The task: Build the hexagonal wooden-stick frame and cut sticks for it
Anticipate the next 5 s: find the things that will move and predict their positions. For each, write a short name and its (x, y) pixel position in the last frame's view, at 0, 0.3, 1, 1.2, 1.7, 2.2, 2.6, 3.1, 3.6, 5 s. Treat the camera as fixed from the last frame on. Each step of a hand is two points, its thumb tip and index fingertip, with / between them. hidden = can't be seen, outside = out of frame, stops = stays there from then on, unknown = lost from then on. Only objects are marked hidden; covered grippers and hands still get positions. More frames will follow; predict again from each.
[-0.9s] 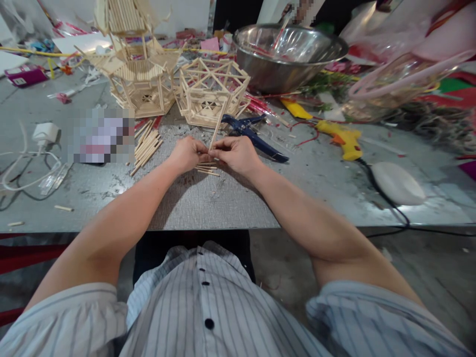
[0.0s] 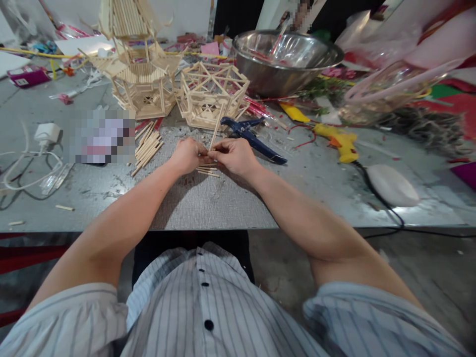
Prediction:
long wooden stick: (217, 127) (225, 124) (207, 117) (207, 118) (213, 118) (222, 120) (222, 119) (223, 121) (221, 119) (213, 137)
short wooden stick piece: hidden hidden (210, 148) (210, 148) (212, 148) hidden hidden hidden hidden (213, 159)
left hand: (209, 159)/(204, 163) (213, 159)/(209, 165) (215, 151)/(210, 155) (213, 154)/(211, 157) (217, 154)/(212, 159) (223, 160)/(215, 165) (221, 160)/(219, 168) (223, 162)/(215, 168) (222, 157)/(212, 164) (218, 143)/(208, 147)
right hand: (208, 155)/(208, 157) (206, 150)/(211, 154) (202, 167)/(204, 136) (202, 169)/(203, 140) (211, 146)/(208, 138) (205, 152)/(212, 153) (207, 150)/(214, 154) (207, 150)/(217, 152) (208, 146)/(218, 150) (222, 141)/(221, 144)

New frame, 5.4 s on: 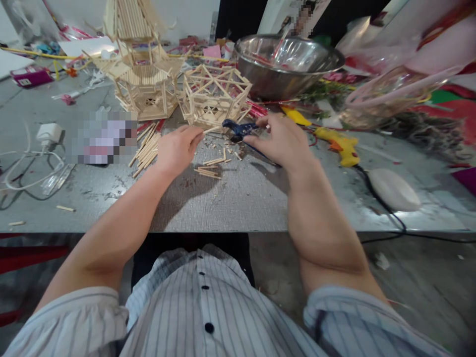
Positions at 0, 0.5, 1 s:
blue pipe cutter: (244, 132) (265, 106) (273, 94)
left hand: (202, 137)/(205, 142) (201, 132)/(200, 135) (210, 145)/(206, 136)
right hand: (242, 141)/(250, 133) (266, 126)/(271, 129) (260, 125)/(263, 131)

